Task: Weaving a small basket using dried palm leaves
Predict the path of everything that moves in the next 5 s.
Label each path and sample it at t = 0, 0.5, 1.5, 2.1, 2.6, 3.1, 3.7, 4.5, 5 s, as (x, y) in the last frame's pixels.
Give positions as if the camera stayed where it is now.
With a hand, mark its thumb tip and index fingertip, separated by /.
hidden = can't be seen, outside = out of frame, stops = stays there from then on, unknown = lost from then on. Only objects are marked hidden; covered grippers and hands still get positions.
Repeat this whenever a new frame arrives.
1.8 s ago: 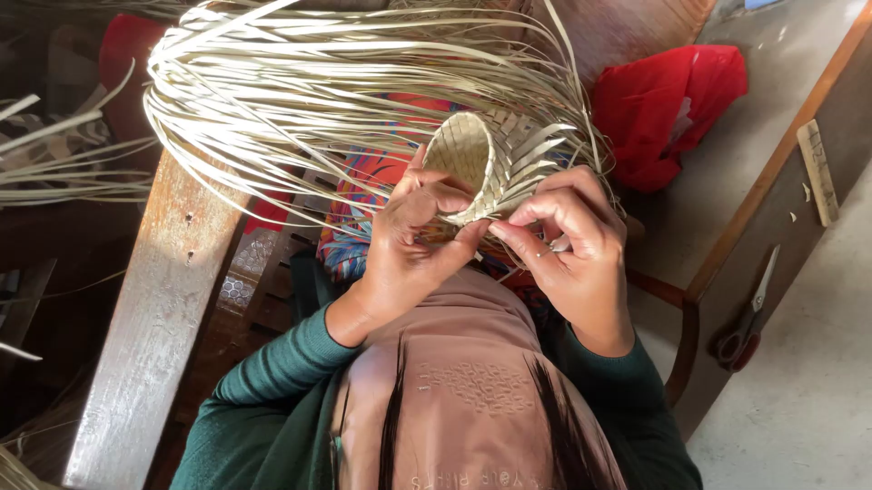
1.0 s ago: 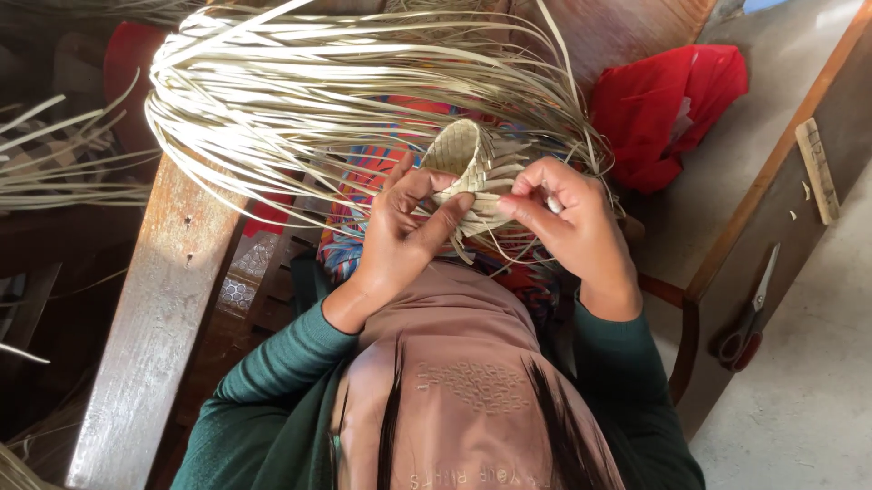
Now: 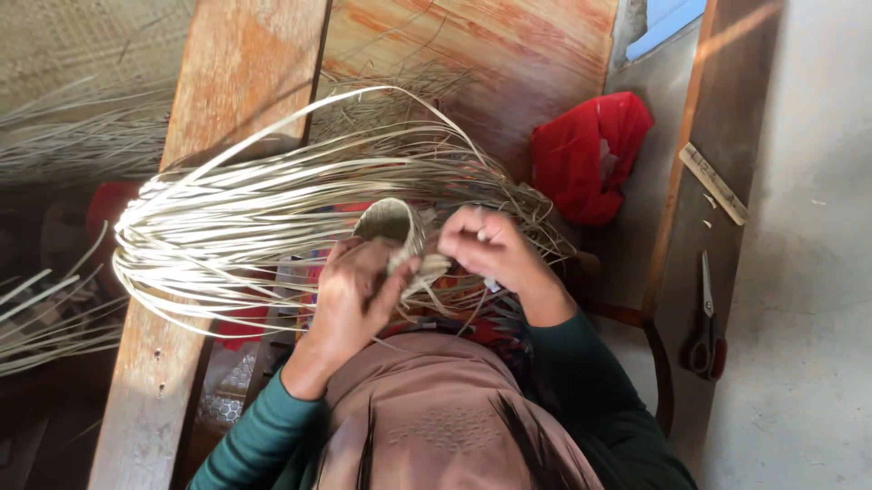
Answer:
small woven palm-leaf basket: (401, 240) (441, 191) (448, 243) (442, 256) (436, 249) (431, 241) (347, 182) (495, 76) (247, 238)
left hand: (417, 266)/(405, 269) (422, 207)/(431, 175) (440, 257)/(443, 230) (424, 258)/(436, 241) (417, 256)/(438, 256) (407, 269)/(408, 240) (241, 321)/(262, 276) (297, 276)/(321, 234) (219, 280)/(194, 275)
right hand: (440, 245)/(443, 243) (538, 297)/(503, 275) (505, 254)/(461, 248) (489, 257)/(453, 251) (484, 268)/(442, 260) (478, 261)/(439, 248) (400, 247)/(376, 225) (556, 111)/(574, 65) (298, 239)/(262, 235)

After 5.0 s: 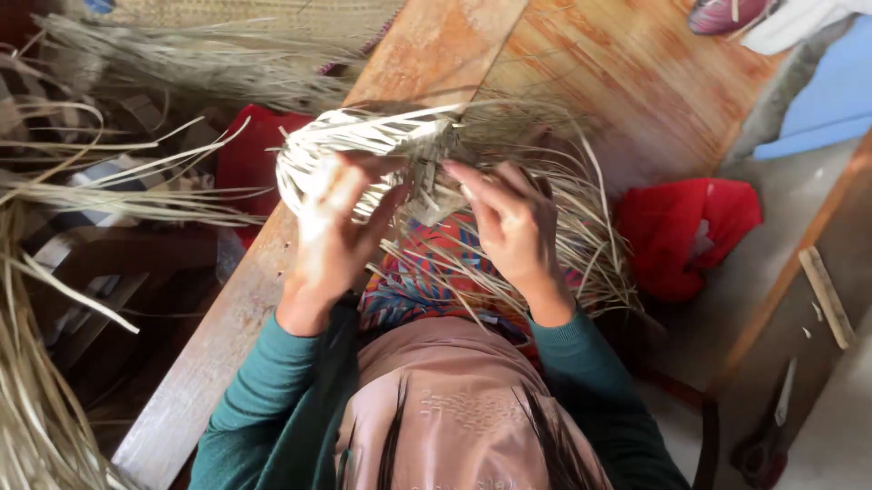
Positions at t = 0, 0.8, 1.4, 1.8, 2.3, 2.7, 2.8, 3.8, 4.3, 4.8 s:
small woven palm-leaf basket: (433, 170) (422, 153) (411, 162) (424, 162) (427, 161) (430, 157) (432, 159) (420, 170) (425, 165) (416, 162)
left hand: (404, 194)/(393, 181) (420, 177)/(426, 168) (397, 175)/(388, 171) (410, 182)/(390, 150) (425, 154)/(419, 150) (419, 159)/(409, 163) (419, 159)/(412, 160) (406, 166)/(391, 167) (419, 168)/(408, 163) (413, 169)/(404, 164)
right hand: (468, 187)/(448, 171) (453, 184)/(428, 170) (436, 201)/(412, 178) (457, 193)/(432, 162) (454, 198)/(433, 168) (453, 212)/(432, 177) (454, 214)/(433, 179) (451, 204)/(427, 172) (422, 161)/(416, 157) (413, 165)/(415, 167)

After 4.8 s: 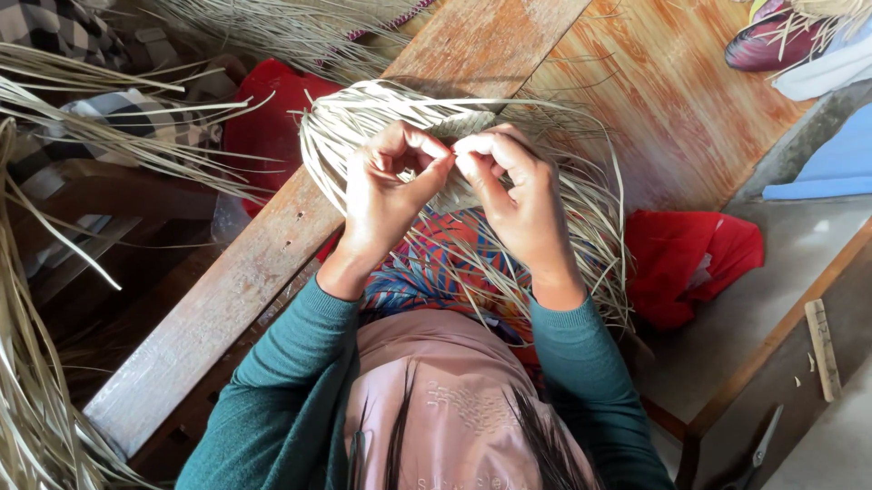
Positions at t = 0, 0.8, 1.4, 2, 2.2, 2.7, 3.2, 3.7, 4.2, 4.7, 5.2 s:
small woven palm-leaf basket: (461, 152) (470, 166) stops
left hand: (454, 159)/(446, 152) (444, 164)/(440, 166) (452, 162)/(449, 158) (457, 159)/(450, 153) (458, 160)/(450, 152) (457, 161)/(450, 152) (454, 156)/(447, 151) (451, 167)/(442, 164) (448, 179)/(438, 171) (447, 174)/(439, 164) (451, 171)/(441, 159)
right hand: (459, 155)/(461, 157) (462, 221)/(488, 203) (483, 206)/(478, 194) (474, 171)/(472, 164) (469, 171)/(469, 167) (464, 170)/(467, 171) (475, 173)/(477, 155) (486, 205)/(489, 191) (484, 199)/(482, 190) (487, 193)/(483, 186) (487, 192)/(482, 188)

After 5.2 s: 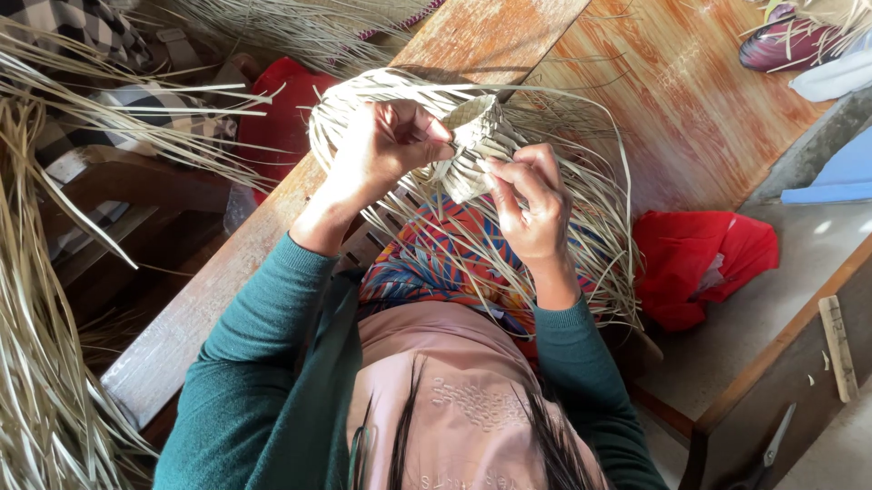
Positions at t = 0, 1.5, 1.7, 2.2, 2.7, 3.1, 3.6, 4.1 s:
left hand: (455, 152)/(446, 140) (458, 157)/(448, 149) (459, 155)/(447, 138) (459, 149)/(440, 131) (451, 145)/(425, 124) (453, 151)/(437, 141) (453, 155)/(434, 148) (453, 154)/(445, 144)

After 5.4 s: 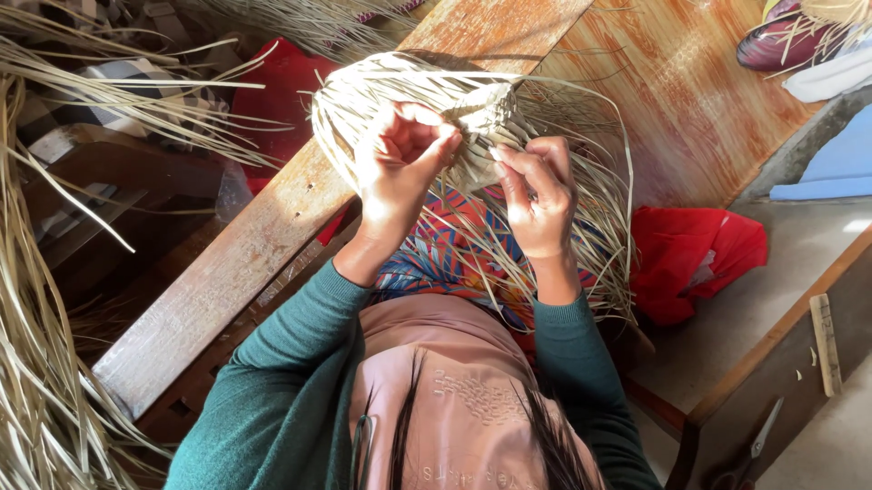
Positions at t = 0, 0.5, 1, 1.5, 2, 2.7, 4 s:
left hand: (463, 132)/(450, 126) (461, 137)/(440, 130) (460, 148)/(420, 122) (478, 162)/(456, 125) (484, 167)/(469, 135) (481, 161)/(468, 142) (472, 144)/(477, 142)
right hand: (500, 160)/(495, 151) (499, 163)/(498, 155) (496, 166)/(495, 157) (502, 158)/(500, 146) (509, 166)/(495, 148) (540, 184)/(511, 154) (522, 158)/(489, 140)

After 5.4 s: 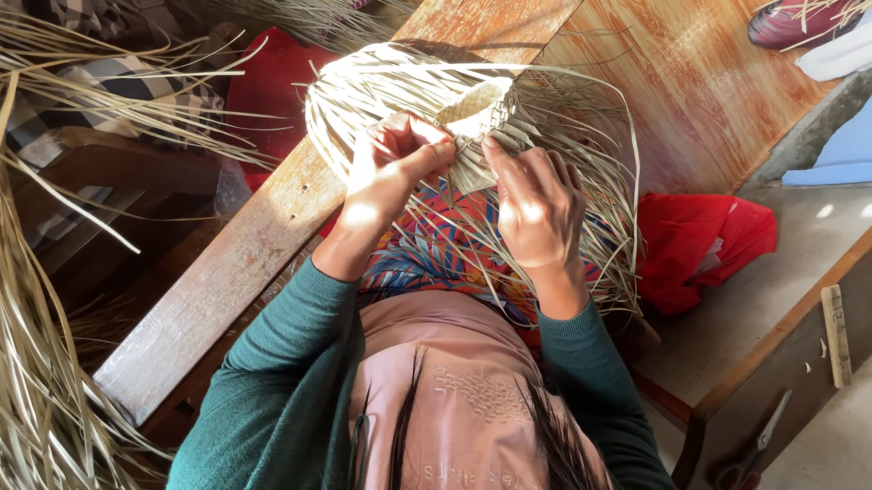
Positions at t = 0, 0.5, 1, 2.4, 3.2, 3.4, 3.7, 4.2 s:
small woven palm-leaf basket: (480, 129) (484, 128) (482, 130) (471, 94) (467, 95) (467, 97) (471, 100) (463, 106)
left hand: (456, 147)/(449, 149) (458, 137)/(457, 134) (456, 146)/(454, 146) (461, 116)/(469, 107) (448, 119)/(459, 112) (448, 118)/(460, 111) (450, 120)/(452, 112) (439, 97)/(435, 98)
right hand: (496, 161)/(482, 145) (497, 158)/(481, 138) (501, 163)/(478, 137) (509, 134)/(489, 113) (508, 141)/(479, 111) (511, 139)/(478, 110) (513, 134)/(473, 116) (500, 127)/(480, 117)

